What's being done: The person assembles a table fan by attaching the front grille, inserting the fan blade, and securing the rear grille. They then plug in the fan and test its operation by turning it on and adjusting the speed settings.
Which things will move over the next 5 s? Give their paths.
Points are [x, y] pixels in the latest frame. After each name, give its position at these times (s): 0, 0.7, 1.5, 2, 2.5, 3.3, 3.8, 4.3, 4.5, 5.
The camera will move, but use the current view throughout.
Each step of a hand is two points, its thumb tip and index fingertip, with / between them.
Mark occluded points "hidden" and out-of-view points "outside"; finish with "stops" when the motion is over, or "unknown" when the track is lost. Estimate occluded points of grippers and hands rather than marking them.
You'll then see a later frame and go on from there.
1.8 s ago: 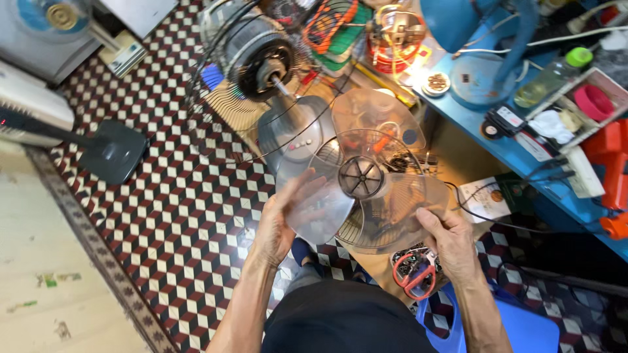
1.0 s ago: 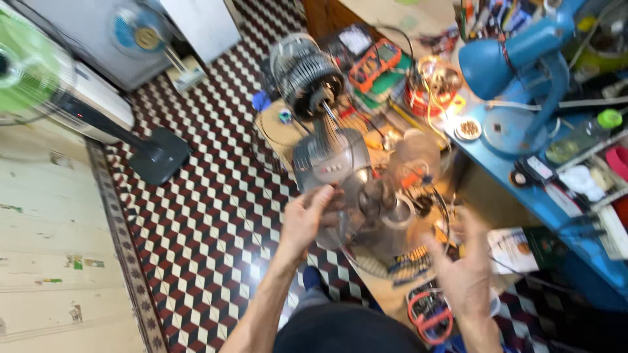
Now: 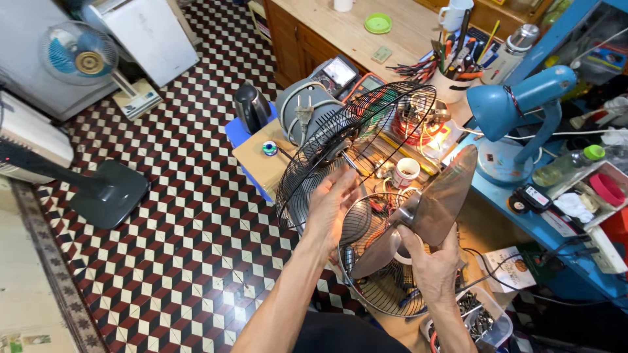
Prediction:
translucent three-blade fan propeller: [412, 209] [394, 193] [387, 189] [389, 190] [389, 191] [387, 191] [387, 191] [486, 263] [495, 303] [482, 267]
left hand: [349, 173]/[350, 169] [351, 169]/[354, 163] [348, 166]/[355, 163] [353, 169]/[356, 165] [348, 170]/[355, 162] [350, 170]/[354, 166] [352, 170]/[353, 167] [339, 166]/[346, 164] [339, 163]/[346, 160] [331, 163]/[337, 158]
right hand: [403, 231]/[424, 209] [390, 213]/[411, 186] [384, 207]/[401, 183] [386, 208]/[401, 184] [388, 210]/[407, 186] [387, 210]/[403, 186] [385, 210]/[404, 184] [477, 265]/[499, 255] [479, 308]/[509, 298] [472, 262]/[489, 249]

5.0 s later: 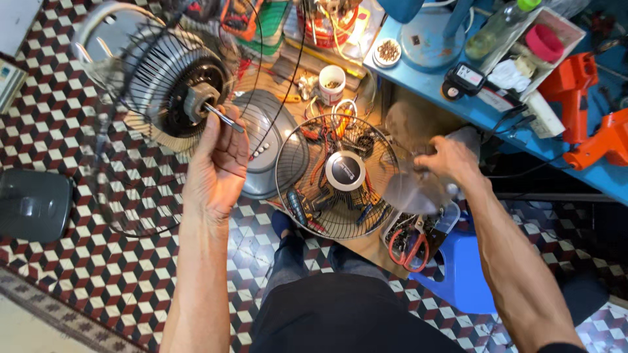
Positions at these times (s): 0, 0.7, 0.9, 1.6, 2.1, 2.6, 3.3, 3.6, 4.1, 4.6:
translucent three-blade fan propeller: [428, 165] [413, 156] stops
blue-handled pliers: hidden hidden hidden hidden [364, 234] [366, 217] [260, 145] stops
left hand: [210, 121]/[219, 109] [207, 120]/[216, 111] [207, 121]/[216, 112] [206, 118]/[219, 110] [205, 120]/[217, 112] [232, 124]/[240, 113] [242, 152]/[248, 142] [235, 149]/[238, 137] [237, 148]/[234, 134] [259, 147]/[254, 132]
right hand: [418, 162]/[433, 143] [376, 237]/[376, 233] [356, 227]/[380, 224] [355, 221]/[375, 227] [351, 240]/[371, 241] [351, 248]/[345, 234] [280, 162]/[256, 161] [276, 155]/[252, 156] stops

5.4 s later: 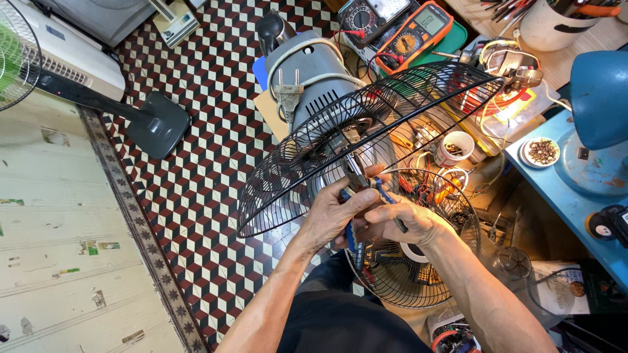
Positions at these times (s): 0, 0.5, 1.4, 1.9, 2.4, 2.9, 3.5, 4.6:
translucent three-blade fan propeller: [512, 264] [512, 264] [512, 264] [512, 264] [512, 264] [508, 258] [510, 260] [441, 231]
blue-handled pliers: [361, 188] [360, 189] [363, 197] [490, 347] [511, 342] [499, 344] stops
left hand: [371, 191]/[380, 172] [386, 193]/[383, 197] [334, 175]/[348, 154] [323, 149]/[333, 146] [327, 148]/[334, 149] [332, 152]/[339, 155] [338, 151]/[346, 153] [349, 206]/[374, 210]
right hand: [371, 216]/[342, 202] [373, 217]/[358, 178] [374, 232]/[348, 213] [466, 347]/[456, 352] [496, 329]/[512, 339] [493, 257]/[527, 257] [498, 273]/[490, 271] [427, 285]/[425, 271]

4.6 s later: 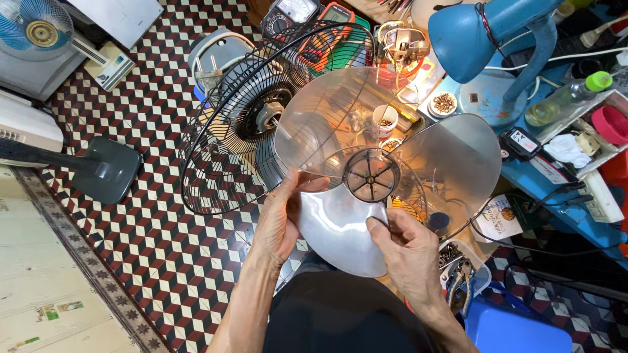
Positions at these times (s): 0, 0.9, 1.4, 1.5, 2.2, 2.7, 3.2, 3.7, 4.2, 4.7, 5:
translucent three-blade fan propeller: [371, 176] [359, 194] [329, 169] [327, 166] [317, 163] [318, 163] [324, 160] [320, 159] [324, 159] [316, 151] [304, 153]
left hand: [290, 173]/[315, 175] [334, 248]/[327, 225] [142, 100]/[121, 66] [181, 91]/[151, 50] [241, 110]/[199, 50] [241, 110]/[201, 51] [242, 111]/[205, 52] [242, 109]/[205, 56] [218, 74]/[213, 50] [227, 68]/[214, 42] [215, 75]/[198, 44]
right hand: [372, 226]/[369, 216] [342, 217]/[356, 182] [318, 193]/[357, 158] [315, 190]/[358, 157] [302, 193]/[351, 157] [302, 190]/[352, 159] [310, 188]/[358, 158] [308, 188]/[357, 162] [313, 186]/[320, 178] [307, 182]/[329, 152] [281, 176]/[311, 146]

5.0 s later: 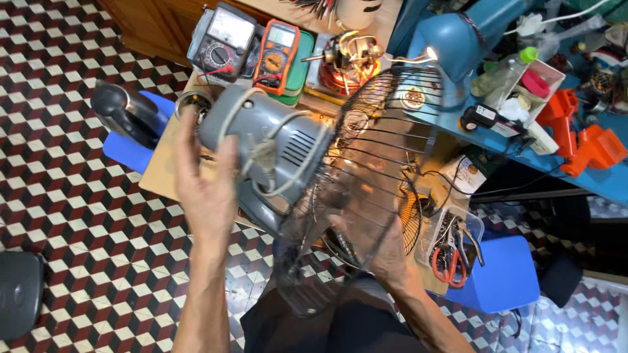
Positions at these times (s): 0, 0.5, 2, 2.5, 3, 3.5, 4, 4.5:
translucent three-blade fan propeller: [358, 191] [330, 176] stops
black blade cap nut: hidden hidden hidden [391, 158] [394, 222] [400, 243] [363, 197] [362, 193]
left hand: [233, 142]/[190, 111] [254, 302]/[261, 298] [334, 258]/[312, 260] [345, 252]/[319, 256] [367, 245]/[351, 235] [367, 229]/[372, 215] [386, 240]/[340, 223] [353, 212]/[341, 191]
right hand: [333, 221]/[355, 180] [438, 201]/[436, 195] [378, 167]/[386, 171] [395, 150]/[397, 151] [397, 222]/[396, 219] [394, 256]/[392, 221] [348, 204]/[356, 174] [345, 202]/[359, 171]

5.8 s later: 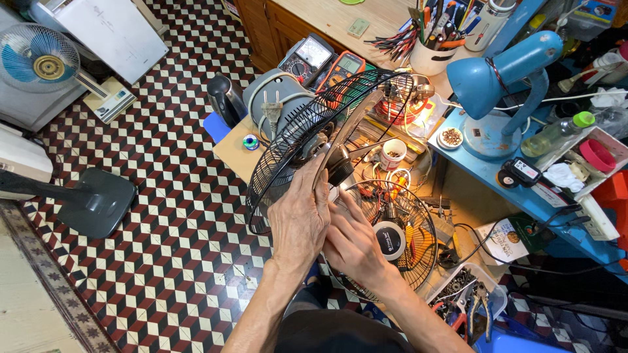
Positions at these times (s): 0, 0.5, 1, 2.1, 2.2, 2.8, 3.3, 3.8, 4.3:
left hand: [324, 178]/[320, 155] [321, 177]/[320, 157] [321, 179]/[318, 158] [316, 192]/[310, 170] [319, 193]/[310, 169] [328, 179]/[325, 151] [321, 190]/[314, 165] [327, 187]/[317, 162] [322, 190]/[316, 166]
right hand: [327, 226]/[321, 210] [331, 226]/[332, 220] [334, 218]/[338, 219] [348, 170]/[348, 168] [348, 165]/[345, 168] [340, 183]/[348, 160] [354, 169]/[350, 169] [346, 175]/[358, 165] [339, 179]/[358, 158]

